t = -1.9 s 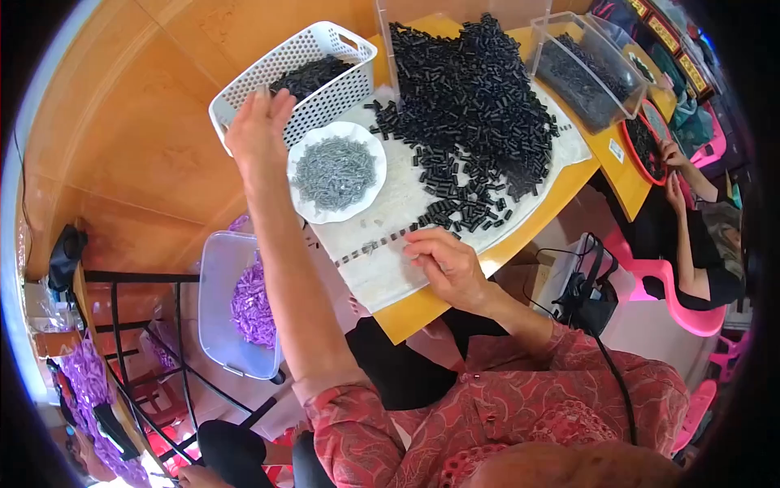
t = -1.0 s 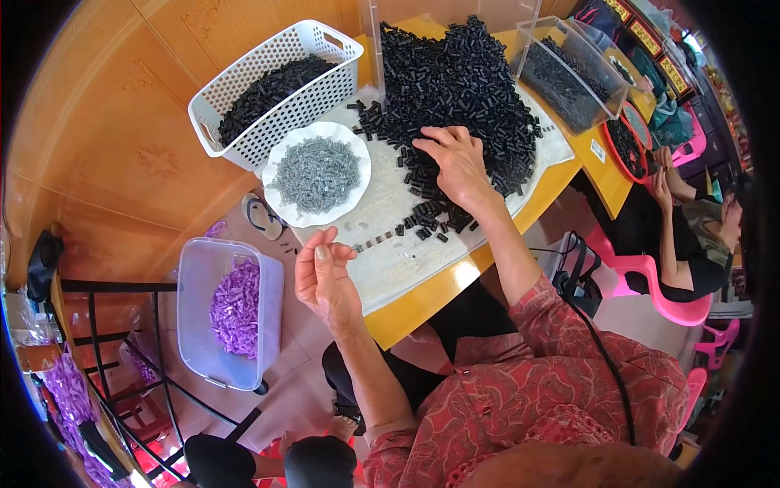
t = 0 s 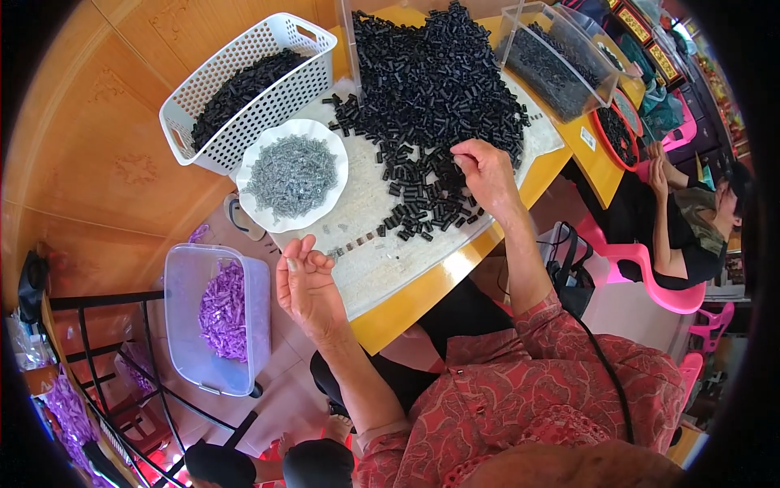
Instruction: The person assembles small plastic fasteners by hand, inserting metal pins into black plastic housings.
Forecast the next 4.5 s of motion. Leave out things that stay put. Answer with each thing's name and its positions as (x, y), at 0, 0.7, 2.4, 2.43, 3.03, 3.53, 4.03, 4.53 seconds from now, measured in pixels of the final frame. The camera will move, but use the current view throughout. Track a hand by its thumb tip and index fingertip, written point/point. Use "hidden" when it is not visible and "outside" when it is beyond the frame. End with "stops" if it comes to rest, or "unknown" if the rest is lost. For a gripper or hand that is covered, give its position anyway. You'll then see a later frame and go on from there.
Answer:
black plastic housing: hidden hidden (352, 247) (351, 247) (360, 249) (339, 242) (322, 244) (316, 245)
left hand: (290, 263)/(295, 241) (324, 256)/(327, 237) (347, 256)/(342, 236) (347, 256)/(342, 236) (364, 257)/(358, 241) (336, 249)/(334, 237) (314, 252)/(318, 240) (311, 255)/(308, 242)
right hand: (463, 158)/(458, 150) (435, 163)/(432, 153) (367, 253)/(368, 240) (367, 253)/(368, 240) (370, 247)/(367, 243) (357, 246)/(346, 242) (348, 212)/(334, 207) (347, 209)/(335, 200)

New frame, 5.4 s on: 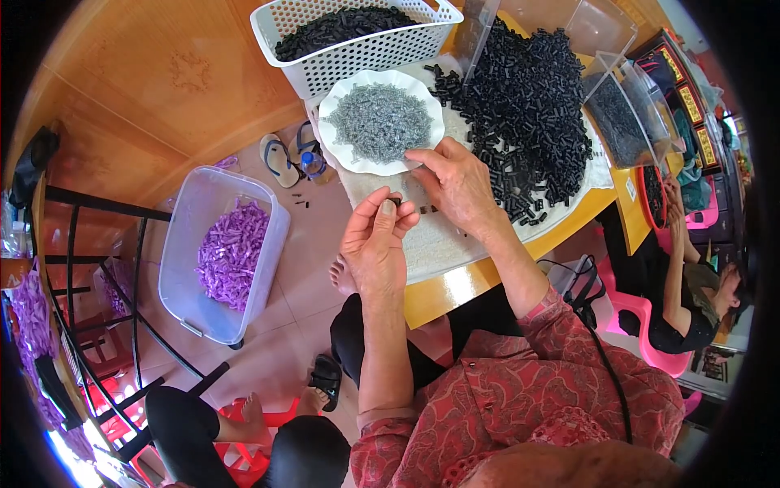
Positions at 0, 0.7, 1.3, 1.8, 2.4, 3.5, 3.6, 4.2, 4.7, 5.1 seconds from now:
black plastic housing: (395, 201) (392, 200) (390, 199) (401, 201) (413, 201) (419, 202) stops
small metal spring pin: hidden (411, 167) (422, 194) (413, 205) hidden hidden hidden hidden hidden hidden
left hand: (387, 207)/(383, 189) (387, 209)/(381, 188) (386, 211)/(379, 187) (395, 212)/(388, 190) (404, 211)/(401, 188) (413, 209)/(416, 191) stops
right hand: (425, 174)/(416, 158) (421, 173)/(420, 165) (436, 203)/(433, 194) (426, 211)/(426, 205) (433, 209)/(435, 207) (437, 208)/(440, 202) (438, 208)/(441, 202) (495, 165)/(493, 155) (521, 159)/(518, 154) (501, 159)/(486, 145)

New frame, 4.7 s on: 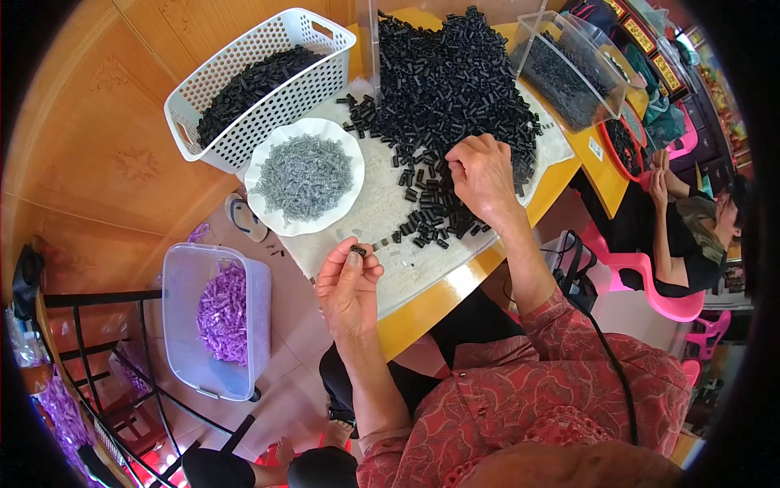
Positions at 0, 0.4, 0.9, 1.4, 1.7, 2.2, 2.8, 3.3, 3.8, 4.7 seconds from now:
black plastic housing: (358, 250) (358, 250) (355, 251) (355, 252) (349, 254) (257, 297) (219, 329) (274, 288) (321, 266) (326, 263)
left hand: (353, 258)/(350, 239) (353, 258)/(349, 240) (351, 258)/(348, 239) (350, 259)/(347, 241) (343, 262)/(340, 243) (260, 304)/(250, 287) (217, 339)/(209, 325) (268, 299)/(261, 279) (316, 274)/(311, 255) (322, 271)/(317, 252)
right hand: (459, 164)/(454, 161) (438, 170)/(418, 162) (460, 171)/(451, 170) (417, 161)/(423, 160) (417, 167)/(422, 163) (367, 327)/(361, 317) (304, 315)/(299, 305) (360, 306)/(357, 296) (453, 174)/(445, 167) (443, 161)/(425, 154)

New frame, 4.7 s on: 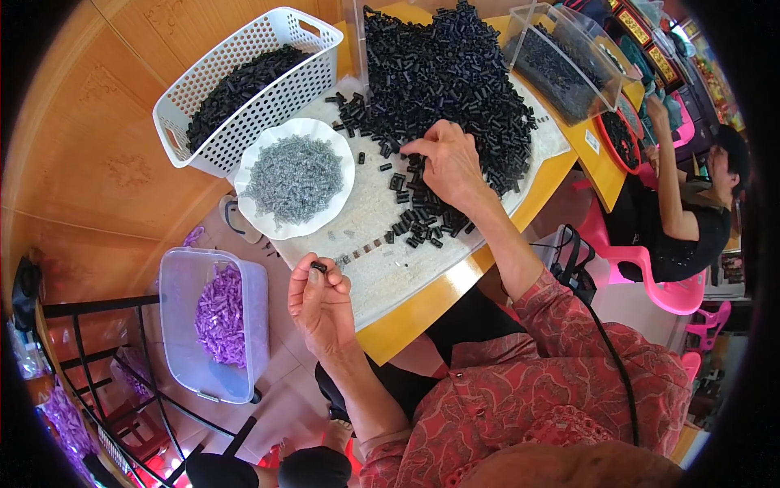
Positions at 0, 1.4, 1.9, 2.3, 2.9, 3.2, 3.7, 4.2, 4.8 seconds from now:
black plastic housing: (318, 266) (340, 257) (336, 257) (336, 256) (335, 258) (332, 260) (333, 262) (335, 265) (338, 268)
small black plastic insert: hidden (366, 235) (348, 262) (345, 260) (346, 262) (344, 264) (342, 266) (345, 267) hidden
left hand: (314, 274)/(308, 255) (333, 266)/(327, 246) (331, 267)/(323, 246) (332, 265)/(324, 245) (330, 267)/(323, 247) (326, 270)/(319, 249) (329, 269)/(321, 249) (332, 274)/(321, 254) (335, 275)/(325, 256)
right hand: (436, 157)/(417, 150) (377, 242)/(375, 231) (359, 269)/(355, 256) (359, 267)/(353, 258) (356, 263)/(353, 258) (354, 266)/(353, 260) (351, 268)/(353, 262) (352, 271)/(355, 265) (351, 275)/(358, 265)

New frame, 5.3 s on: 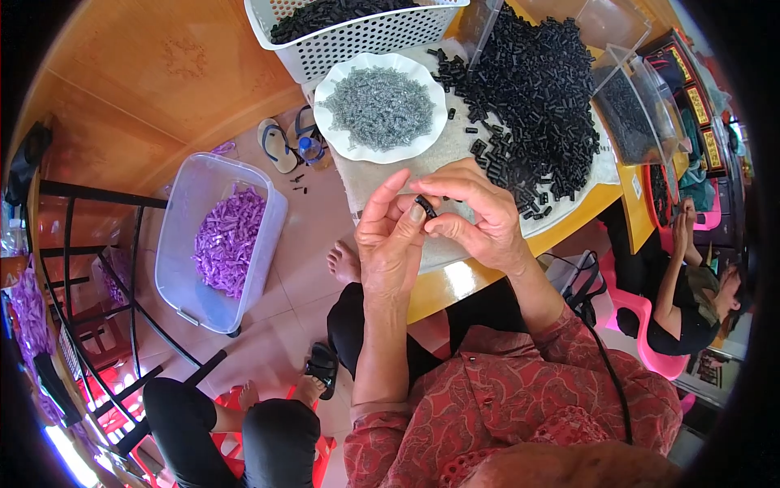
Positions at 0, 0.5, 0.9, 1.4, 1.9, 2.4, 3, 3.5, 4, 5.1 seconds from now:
black plastic housing: (425, 206) (427, 206) (435, 203) (449, 202) (433, 199) (426, 200) (407, 201) (410, 196) (440, 199) (464, 326)
small black plastic insert: hidden hidden hidden hidden (446, 199) (443, 204) (439, 210) (437, 205) (476, 219) (480, 335)
left hand: (416, 211)/(405, 173) (420, 213)/(410, 174) (442, 227)/(419, 179) (448, 222)/(436, 185) (427, 209)/(418, 180) (419, 210)/(417, 187) (406, 205)/(408, 187) (400, 202)/(402, 182) (436, 215)/(428, 184) (459, 337)/(455, 315)
right hand: (429, 222)/(427, 187) (433, 223)/(432, 191) (440, 220)/(439, 187) (456, 199)/(453, 189) (451, 212)/(454, 199) (442, 213)/(445, 206) (441, 216)/(450, 212) (450, 218)/(448, 207) (487, 231)/(484, 219) (490, 344)/(491, 333)

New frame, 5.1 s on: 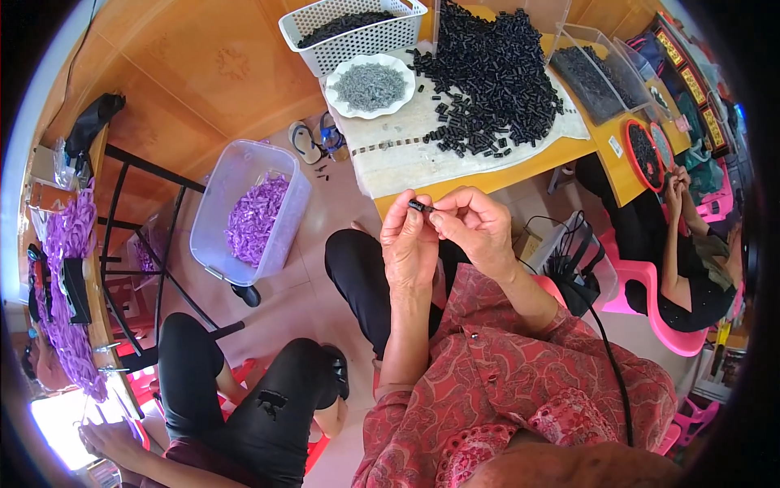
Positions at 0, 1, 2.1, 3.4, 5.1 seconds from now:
black plastic housing: (417, 205) (413, 215) (418, 223) (432, 223) (436, 222)
left hand: (415, 216)/(408, 194) (410, 225)/(401, 204) (412, 232)/(407, 211) (422, 233)/(417, 200) (445, 243)/(427, 206)
right hand: (440, 220)/(439, 208) (433, 227)/(434, 222) (430, 237)/(438, 226) (438, 236)/(439, 211) (439, 233)/(447, 216)

